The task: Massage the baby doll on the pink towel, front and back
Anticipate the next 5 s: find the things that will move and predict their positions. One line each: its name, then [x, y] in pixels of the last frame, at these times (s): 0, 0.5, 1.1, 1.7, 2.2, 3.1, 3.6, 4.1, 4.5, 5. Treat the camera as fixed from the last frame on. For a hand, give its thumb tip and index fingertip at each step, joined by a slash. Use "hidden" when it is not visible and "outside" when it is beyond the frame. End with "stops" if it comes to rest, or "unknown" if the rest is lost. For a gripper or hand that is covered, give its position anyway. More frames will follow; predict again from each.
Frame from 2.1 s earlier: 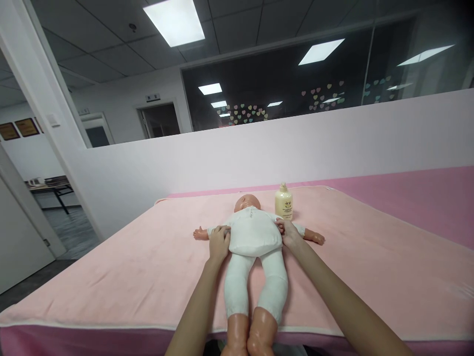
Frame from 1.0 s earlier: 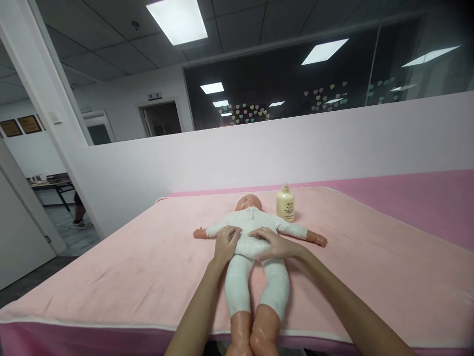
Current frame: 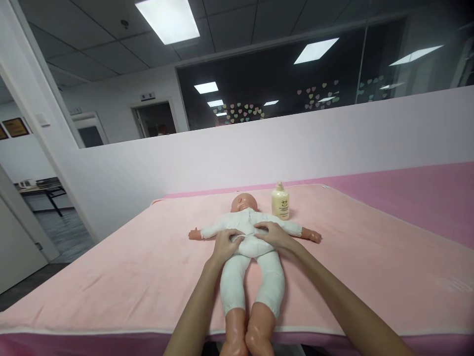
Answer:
left hand: [242, 238]/[246, 238] [239, 225]/[241, 219] [246, 228]/[248, 230] [243, 221]/[244, 219] [243, 222]/[242, 218] [234, 228]/[238, 221] stops
right hand: [255, 236]/[253, 228] [254, 232]/[253, 234] [254, 226]/[252, 225] [254, 221]/[250, 221] [252, 221]/[253, 218] [257, 223]/[255, 218] stops

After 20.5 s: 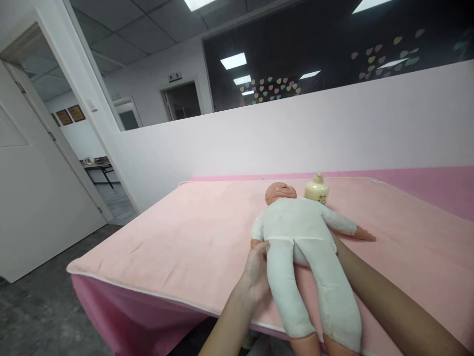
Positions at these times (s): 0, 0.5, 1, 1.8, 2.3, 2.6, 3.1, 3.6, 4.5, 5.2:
baby doll in white bodysuit: [296, 237] [288, 232] [282, 228] stops

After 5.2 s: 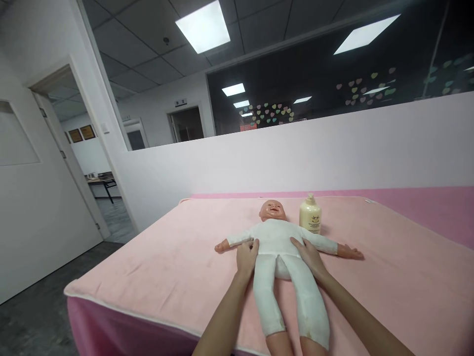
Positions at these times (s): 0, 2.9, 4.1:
baby doll in white bodysuit: [278, 250] [274, 237] [274, 237]
left hand: [257, 240]/[260, 253] [310, 210]/[315, 211] [293, 213]/[297, 212]
right hand: [291, 238]/[291, 239] [310, 197]/[310, 208] [306, 188]/[302, 190]

